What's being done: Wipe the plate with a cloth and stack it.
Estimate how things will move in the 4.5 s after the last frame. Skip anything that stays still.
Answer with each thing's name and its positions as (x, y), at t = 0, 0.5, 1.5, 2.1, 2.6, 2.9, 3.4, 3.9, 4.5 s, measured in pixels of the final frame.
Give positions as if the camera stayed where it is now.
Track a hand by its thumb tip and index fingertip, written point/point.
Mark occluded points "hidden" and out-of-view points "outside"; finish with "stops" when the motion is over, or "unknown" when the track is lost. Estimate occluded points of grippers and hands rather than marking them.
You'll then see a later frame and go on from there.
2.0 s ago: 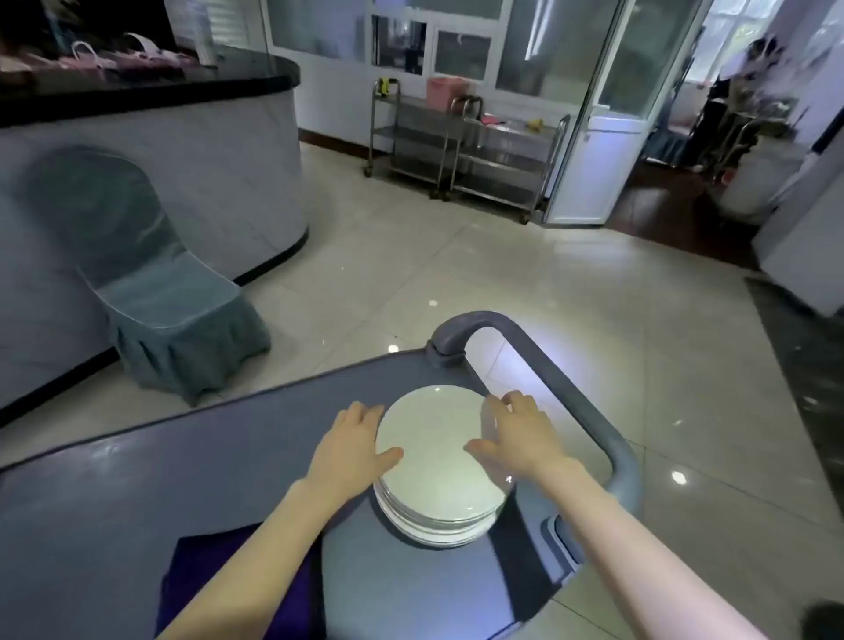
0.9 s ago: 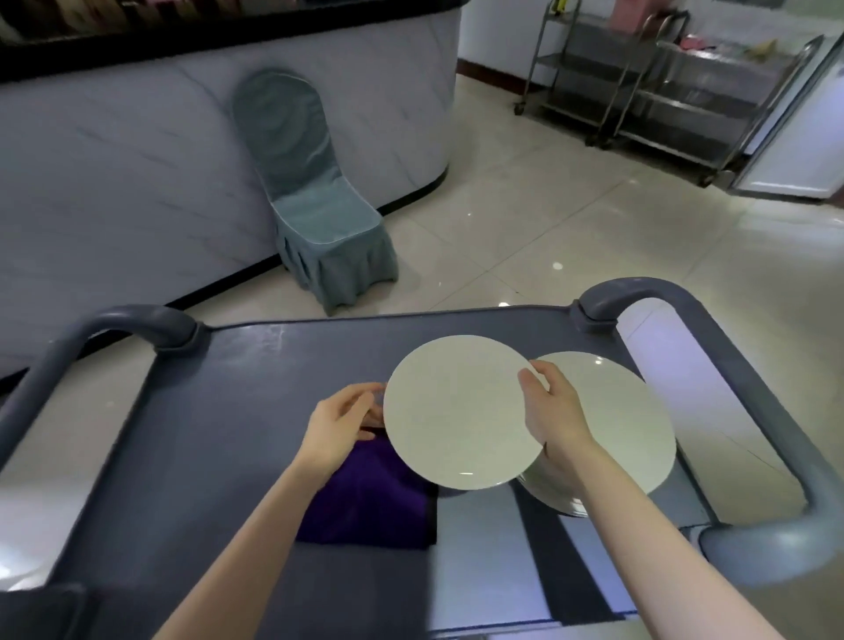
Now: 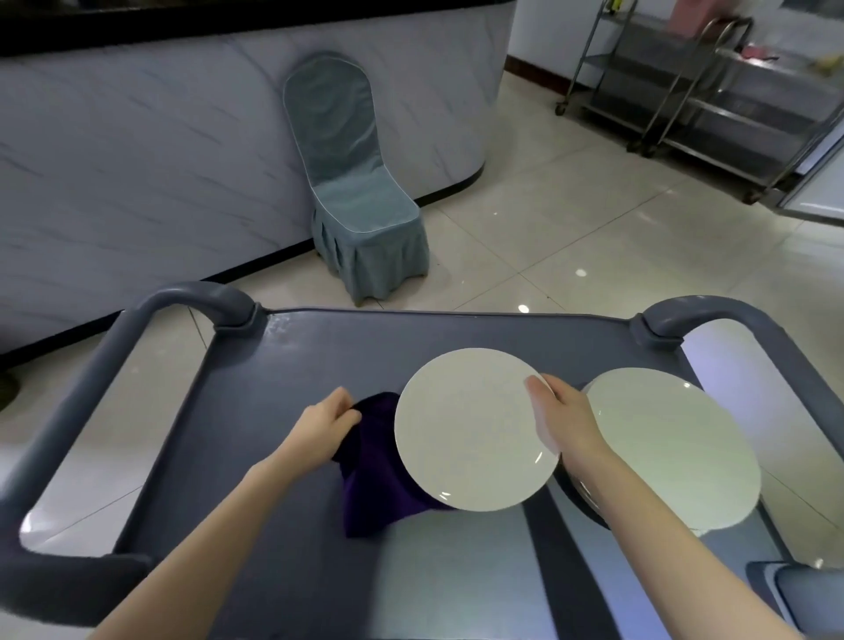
white round plate: (476, 429) (438, 429) (520, 446) (518, 420) (482, 330) (506, 375) (502, 438) (497, 327) (515, 400)
purple and grey cloth: (376, 468) (381, 369) (494, 417) (463, 440) (456, 424) (441, 430) (429, 406) (446, 397) (452, 439)
left hand: (353, 413)/(342, 421) (413, 402)/(416, 409) (503, 392)/(506, 344) (503, 399)/(502, 348) (516, 423)/(520, 371) (463, 369)/(456, 318) (499, 382)/(500, 332) (510, 413)/(515, 358) (468, 340)/(452, 307)
right hand: (531, 381)/(516, 386) (494, 385)/(479, 401) (542, 363)/(513, 393) (531, 380)/(504, 393) (554, 348)/(525, 358) (534, 343)/(513, 364) (516, 356)/(494, 368) (566, 330)/(540, 340) (533, 339)/(548, 374)

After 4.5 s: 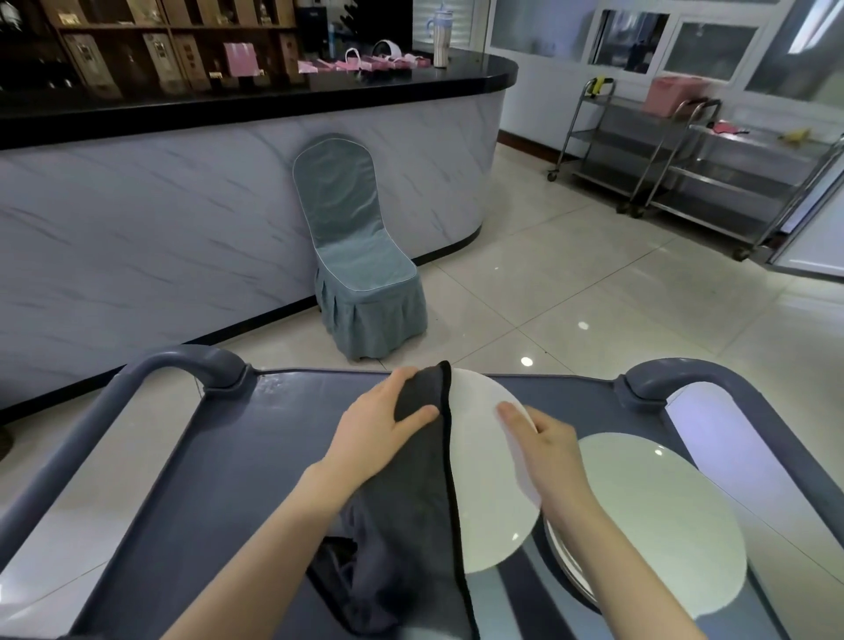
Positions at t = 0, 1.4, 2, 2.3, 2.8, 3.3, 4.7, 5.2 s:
white round plate: (483, 468) (454, 448) (452, 423) (448, 431) (459, 446) (459, 445) (456, 449) (457, 479)
purple and grey cloth: (402, 515) (385, 532) (400, 534) (370, 519) (376, 493) (372, 496) (371, 459) (366, 479)
left hand: (437, 406)/(424, 373) (383, 404)/(384, 428) (383, 406)/(390, 431) (386, 383)/(384, 402) (388, 401)/(383, 431) (392, 395)/(382, 424) (400, 382)/(398, 399) (424, 406)/(408, 420)
right hand: (500, 406)/(512, 443) (495, 376)/(498, 411) (509, 368)/(530, 409) (482, 391)/(481, 397) (493, 376)/(509, 411) (489, 373)/(517, 410) (468, 366)/(499, 396) (452, 393)/(490, 419)

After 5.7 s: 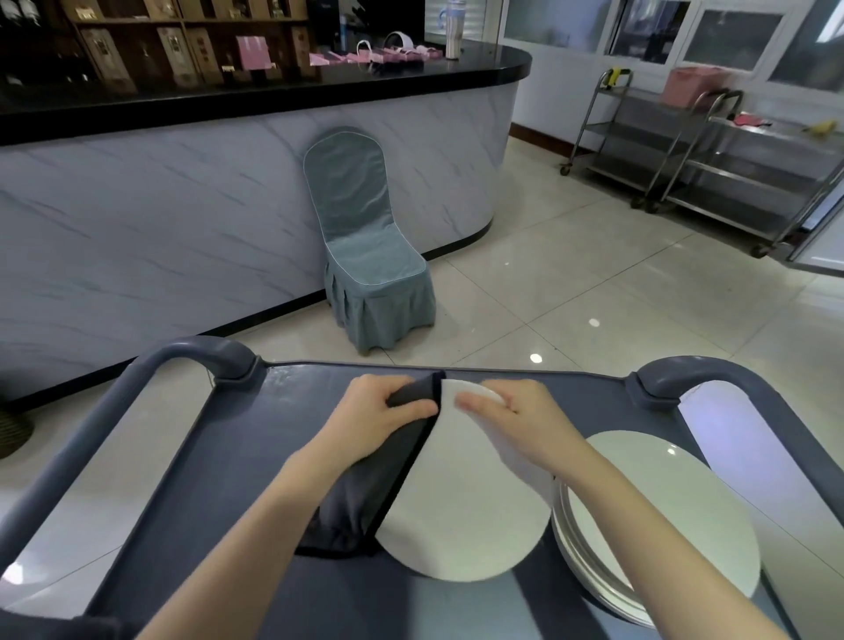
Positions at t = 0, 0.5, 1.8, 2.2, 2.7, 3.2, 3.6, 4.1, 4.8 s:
white round plate: (463, 483) (436, 372) (448, 463) (447, 402) (427, 399) (437, 420) (472, 453) (474, 469) (471, 453)
purple and grey cloth: (369, 478) (394, 482) (356, 463) (337, 504) (350, 496) (387, 482) (371, 447) (376, 461) (368, 539)
left hand: (430, 403)/(416, 416) (367, 378)/(379, 383) (420, 385)/(410, 396) (390, 418)/(399, 422) (358, 373)/(367, 394) (396, 349)/(389, 332) (454, 410)/(456, 354) (460, 412)/(462, 357) (430, 393)/(429, 347)
right hand: (459, 394)/(495, 422) (511, 360)/(484, 366) (444, 382)/(470, 407) (510, 373)/(493, 399) (441, 495)/(437, 418) (428, 432)/(415, 446) (487, 383)/(451, 393) (489, 391)/(453, 400) (504, 399)/(485, 409)

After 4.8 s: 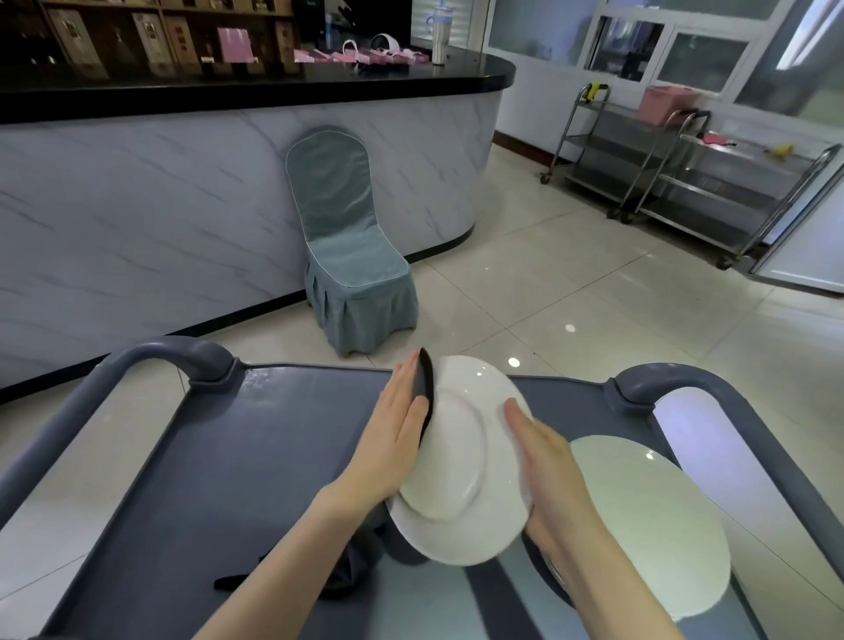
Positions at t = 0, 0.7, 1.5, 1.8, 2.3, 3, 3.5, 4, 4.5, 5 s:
white round plate: (459, 459) (481, 460) (468, 420) (477, 385) (486, 380) (465, 370) (475, 440) (489, 439) (481, 449) (518, 400)
purple and grey cloth: (353, 548) (352, 472) (343, 464) (359, 487) (380, 454) (376, 471) (356, 465) (361, 473) (359, 474) (418, 493)
left hand: (418, 398)/(418, 352) (431, 426)/(431, 369) (417, 424)/(399, 375) (446, 470)/(421, 412) (471, 421)/(480, 367) (480, 454)/(486, 391) (443, 434)/(442, 379) (469, 446)/(466, 387) (457, 444)/(453, 387) (434, 484)/(444, 453)
right hand: (493, 405)/(473, 414) (524, 396)/(495, 400) (536, 381)/(497, 380) (539, 351)/(507, 352) (486, 408)/(456, 394) (507, 392)/(461, 393) (515, 393)/(482, 397) (525, 395)/(484, 396) (524, 400)/(488, 404) (537, 374)/(531, 397)

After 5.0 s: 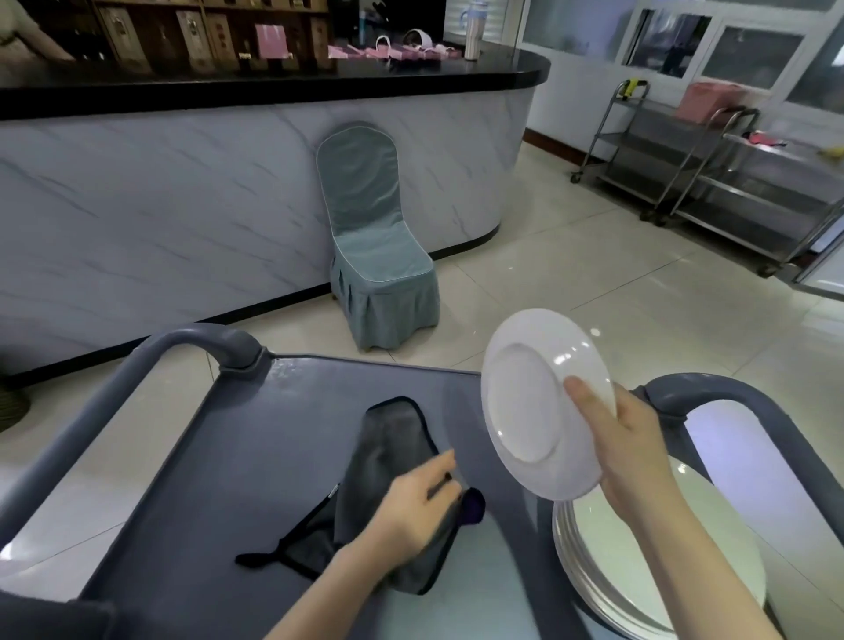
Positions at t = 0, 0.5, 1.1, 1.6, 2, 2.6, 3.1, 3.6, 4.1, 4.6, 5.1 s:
white round plate: (546, 402) (345, 440) (257, 478) (297, 470) (308, 475) (294, 472) stops
white round plate: (686, 541) (686, 541) (686, 541) (686, 541) (686, 541) (686, 541) (631, 539) (584, 502) (537, 479) (526, 494) (515, 486)
purple and grey cloth: (382, 482) (382, 482) (382, 482) (382, 482) (382, 482) (382, 482) (382, 482) (382, 482) (382, 482) (419, 505) (431, 461)
left hand: (455, 482)/(466, 451) (271, 450)/(275, 430) (185, 510)/(178, 480) (234, 496)/(223, 462) (243, 500)/(240, 473) (573, 488)/(563, 473) (591, 503)/(585, 478) (533, 476)/(524, 454) (424, 425)/(417, 405) (417, 431)/(404, 414) (425, 370)/(429, 373)
right hand: (568, 377)/(560, 401) (319, 496)/(291, 460) (304, 532)/(315, 473) (370, 528)/(367, 482) (355, 512)/(351, 473) (664, 536)/(682, 504) (702, 550)/(745, 531) (659, 490)/(671, 479) (608, 452)/(586, 463) (592, 451)/(583, 481) (594, 453)/(611, 490)

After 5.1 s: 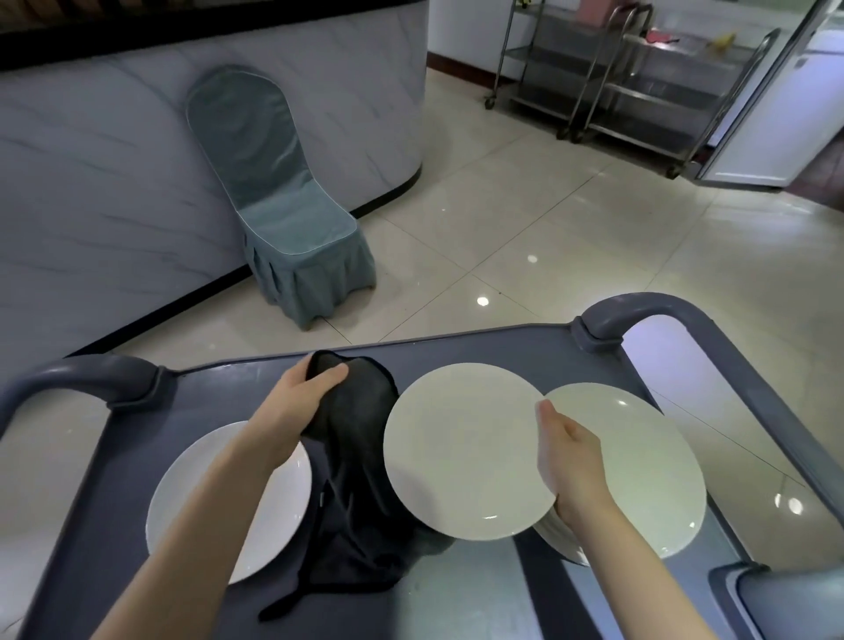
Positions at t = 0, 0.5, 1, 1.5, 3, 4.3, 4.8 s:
white round plate: (470, 450) (487, 411) (498, 497) (489, 390) (497, 381) (471, 466) (467, 450)
purple and grey cloth: (356, 482) (437, 430) (404, 442) (408, 464) (392, 483) (376, 523) (375, 524)
left hand: (345, 361)/(351, 363) (454, 459)/(475, 445) (494, 456)/(505, 406) (477, 516)/(507, 459) (511, 508)/(511, 448) (381, 408)/(381, 444) (381, 410)/(374, 447)
right hand: (539, 406)/(560, 442) (545, 402)/(540, 432) (521, 408)/(503, 436) (545, 405)/(539, 446) (543, 410)/(519, 436) (526, 391)/(512, 412) (527, 381)/(522, 413)

